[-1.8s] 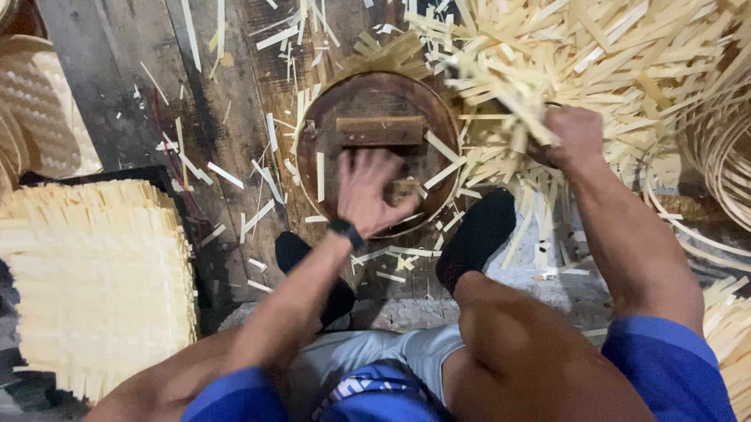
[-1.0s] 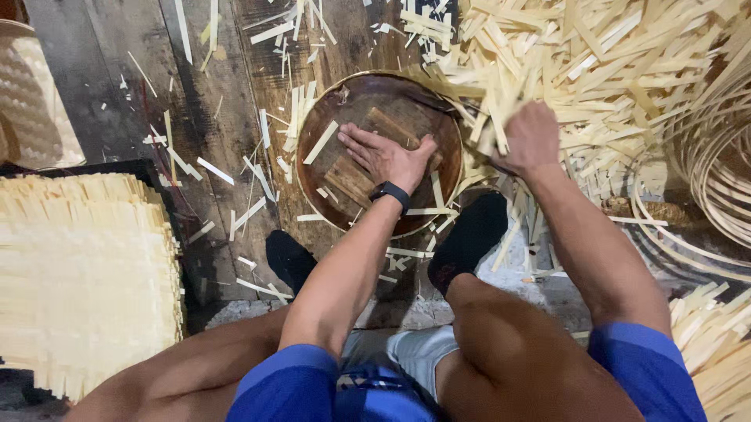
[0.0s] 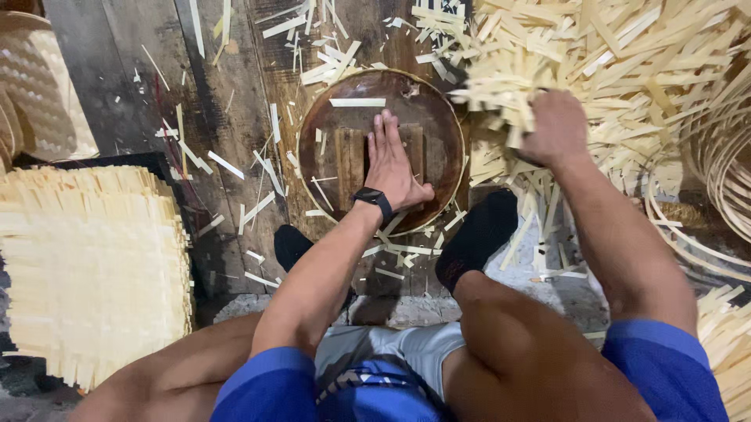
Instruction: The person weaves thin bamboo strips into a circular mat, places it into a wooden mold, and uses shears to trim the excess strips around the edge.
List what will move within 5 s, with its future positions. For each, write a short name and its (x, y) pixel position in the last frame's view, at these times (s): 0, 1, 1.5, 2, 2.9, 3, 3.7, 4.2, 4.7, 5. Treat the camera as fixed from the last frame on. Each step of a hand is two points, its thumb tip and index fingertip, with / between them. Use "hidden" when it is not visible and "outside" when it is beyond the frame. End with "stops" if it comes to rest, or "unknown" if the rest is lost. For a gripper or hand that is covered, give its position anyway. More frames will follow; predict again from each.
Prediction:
round wooden mold: (381, 151) (385, 154) (390, 159) (382, 153) (393, 134) (398, 127) (404, 118) (400, 113) (396, 120) (387, 126)
black shears: (516, 129) (572, 88) stops
round woven bamboo tray: (381, 151) (387, 154) (392, 156) (383, 152) (391, 135) (396, 128) (401, 120) (398, 115) (394, 121) (304, 131)
left hand: (426, 186)/(387, 113) (433, 74)/(428, 63) (448, 88)/(436, 81) (324, 92)/(319, 87) (313, 165)/(313, 165) (320, 167)/(320, 170) (342, 178)/(339, 177) (318, 142)/(320, 147) (299, 134)/(318, 136) (282, 144)/(301, 154)
right hand: (511, 117)/(539, 115) (488, 155)/(499, 145) (465, 157)/(470, 161) (453, 177)/(461, 175) (472, 150)/(478, 149) (474, 148)/(479, 144) (471, 165)/(475, 170) (399, 154)/(458, 110) (411, 147)/(450, 110) (424, 150)/(446, 115)

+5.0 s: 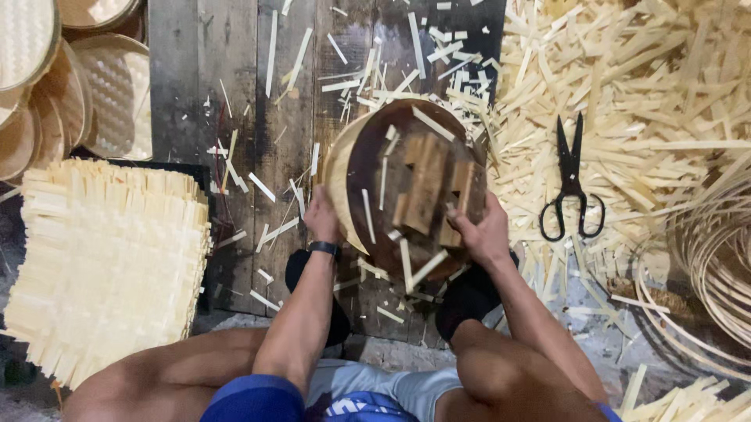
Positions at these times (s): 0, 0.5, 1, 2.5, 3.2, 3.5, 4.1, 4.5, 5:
round wooden mold: (415, 190) (513, 187) (447, 183) (408, 169) (408, 169) hidden hidden hidden hidden
round woven bamboo tray: (340, 182) (361, 5) outside hidden hidden hidden hidden hidden hidden
square woven bamboo mat: hidden hidden (108, 276) (109, 259) (81, 222) (417, 172) (422, 171) (419, 170) (410, 183)
left hand: (319, 188)/(332, 200) (346, 89)/(354, 90) (357, 162)/(374, 184) (227, 229)/(190, 222) (125, 174)/(137, 162) (410, 257)/(405, 248) (378, 208)/(340, 175) (386, 209)/(359, 171) (390, 264)/(415, 212)
right hand: (450, 212)/(471, 189) (542, 229)/(545, 199) (510, 220)/(487, 205) (487, 226)/(483, 228) (487, 216)/(481, 219) (507, 206)/(491, 210) (488, 214)/(529, 194) (464, 219)/(492, 196) (460, 218)/(491, 195)

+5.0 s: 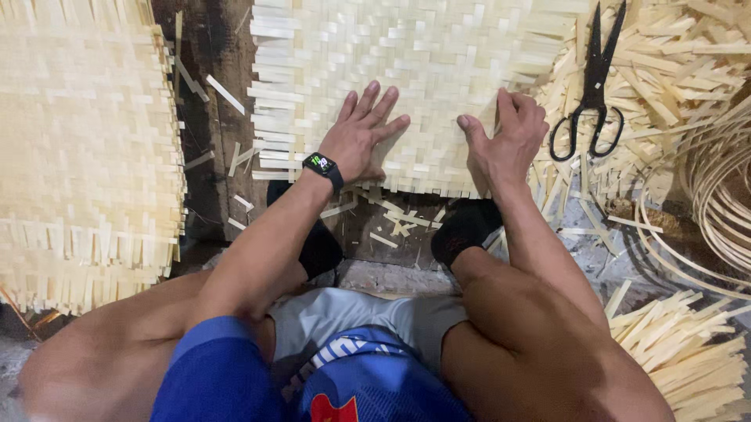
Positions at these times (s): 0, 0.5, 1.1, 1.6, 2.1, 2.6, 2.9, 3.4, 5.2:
square woven bamboo mat: (405, 76) (417, 62) (430, 32) (412, 74) stops
thin bamboo hoop: hidden hidden outside (566, 34) (492, 31) (415, 72) (410, 69) (411, 70) (422, 89)
left hand: (378, 179)/(407, 117) (392, 178)/(428, 115) (399, 177)/(432, 105) outside outside/(301, 24) (310, 62)/(303, 41) (316, 77)/(309, 63) (318, 73)/(315, 63) unknown
right hand: (461, 123)/(501, 95) (563, 124)/(605, 100) outside (605, 216)/(599, 194) outside/(707, 43) (529, 69)/(539, 50) (510, 76)/(520, 48) (511, 74)/(517, 67) (367, 180)/(374, 143)

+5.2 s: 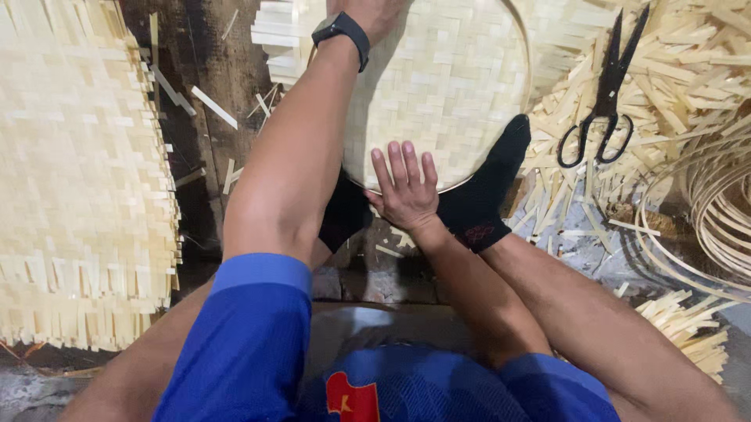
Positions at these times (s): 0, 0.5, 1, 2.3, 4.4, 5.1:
round wooden mold: hidden hidden hidden hidden (477, 79) (455, 88)
square woven bamboo mat: (434, 88) (439, 65) (439, 70) (414, 77) (514, 262) (494, 234)
right hand: (365, 185)/(375, 147) outside outside outside (603, 94)/(564, 90) (498, 185)/(551, 138)

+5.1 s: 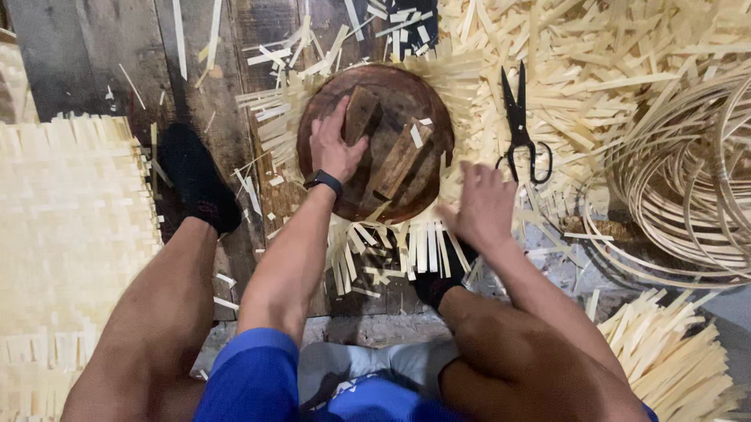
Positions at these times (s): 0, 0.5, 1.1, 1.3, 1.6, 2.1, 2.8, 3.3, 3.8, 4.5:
round wooden mold: (375, 143) (376, 146) (371, 147) (368, 147) (367, 148) (365, 147) (351, 152) stops
square woven bamboo mat: (393, 234) (368, 238) stops
long bamboo strips: hidden hidden hidden hidden (429, 124) (415, 122) (440, 124) (459, 134) (445, 141) (566, 185)
single bamboo strip: hidden hidden hidden hidden hidden hidden hidden (220, 203) (323, 156) (344, 139)
left hand: (366, 142)/(344, 95) (360, 147)/(330, 114) (358, 147)/(328, 120) (357, 147)/(327, 120) (355, 149)/(323, 121) (353, 149)/(321, 123) (322, 236)/(297, 249) (230, 228)/(228, 221) (339, 213)/(331, 208) (361, 169)/(335, 155)
right hand: (437, 214)/(467, 166) (488, 190)/(517, 171) (595, 154)/(594, 146) (589, 150)/(592, 147) (478, 175)/(486, 174) (518, 161)/(514, 161) (428, 176)/(427, 173) (438, 175)/(435, 178) (449, 198)/(446, 201) (598, 149)/(594, 150)

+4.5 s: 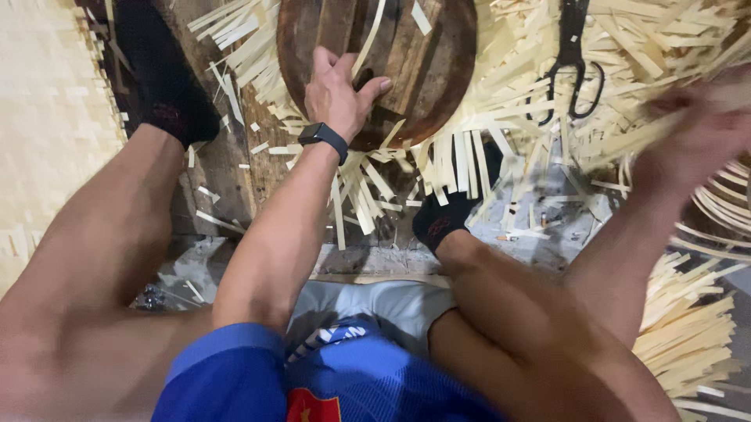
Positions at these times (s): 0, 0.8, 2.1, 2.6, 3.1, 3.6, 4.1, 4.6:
round wooden mold: (378, 53) (376, 59) (442, 66) (422, 47) (407, 42) (398, 35) (403, 51) (403, 61)
black shears: (570, 52) (570, 52) (570, 52) (570, 52) (587, 80) (527, 59) stops
square woven bamboo mat: (375, 164) (375, 164) (375, 164) (400, 171) (389, 162) (293, 78) (290, 63) (287, 54)
long bamboo strips: (640, 138) (429, 112) hidden hidden hidden hidden hidden hidden
left hand: (387, 82)/(356, 58) (382, 85)/(336, 61) (474, 73)/(464, 27) (459, 85)/(425, 10) (406, 109)/(438, 41) (428, 78)/(399, 58) (422, 96)/(398, 100) (410, 113)/(397, 96)
right hand: (703, 95)/(697, 96) (507, 138)/(505, 125) outside (571, 187)/(586, 175) (563, 136)/(579, 127) (521, 93)/(556, 91) (525, 101)/(556, 100) (535, 91)/(566, 95)

